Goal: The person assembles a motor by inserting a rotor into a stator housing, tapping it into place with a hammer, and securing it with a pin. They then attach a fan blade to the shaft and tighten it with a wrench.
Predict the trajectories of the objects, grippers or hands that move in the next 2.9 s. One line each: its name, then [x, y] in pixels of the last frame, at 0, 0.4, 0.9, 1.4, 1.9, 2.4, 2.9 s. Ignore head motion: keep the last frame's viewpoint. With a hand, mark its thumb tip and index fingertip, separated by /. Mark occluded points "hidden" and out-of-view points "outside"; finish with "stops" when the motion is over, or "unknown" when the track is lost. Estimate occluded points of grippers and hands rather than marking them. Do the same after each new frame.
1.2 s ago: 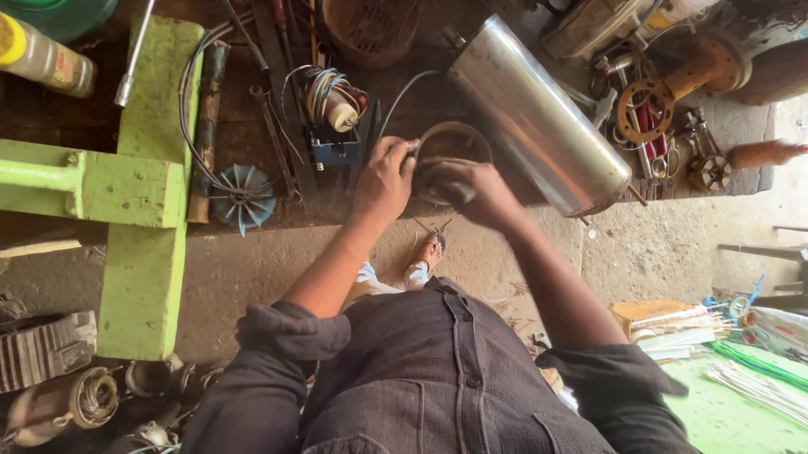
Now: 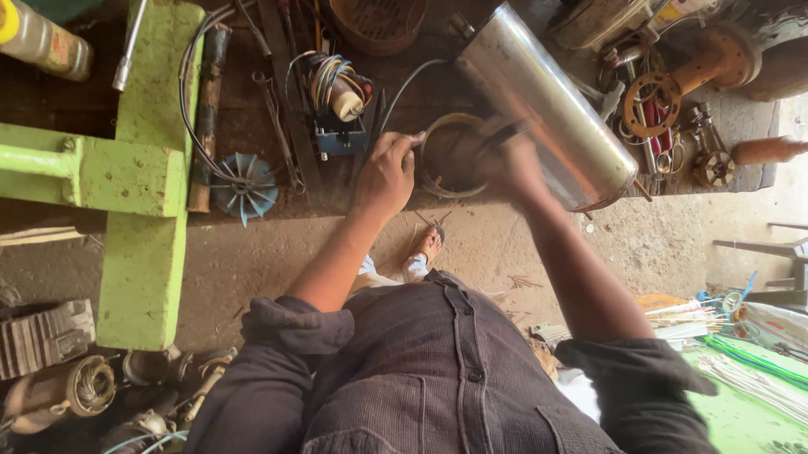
small grey metal hand tool: [497, 137] [500, 159] [471, 194] [453, 197] [490, 157] [499, 142] [511, 167]
left hand: [412, 151]/[419, 134] [418, 150]/[422, 134] [425, 151]/[422, 134] [428, 151]/[426, 129] [424, 154]/[423, 133] [443, 139]/[413, 131] [444, 140]/[419, 146]
right hand: [475, 141]/[477, 124] [478, 170]/[473, 156] [473, 179]/[456, 162] [473, 193]/[457, 175] [478, 153]/[460, 156] [461, 160]/[468, 151] [475, 169]/[481, 176]

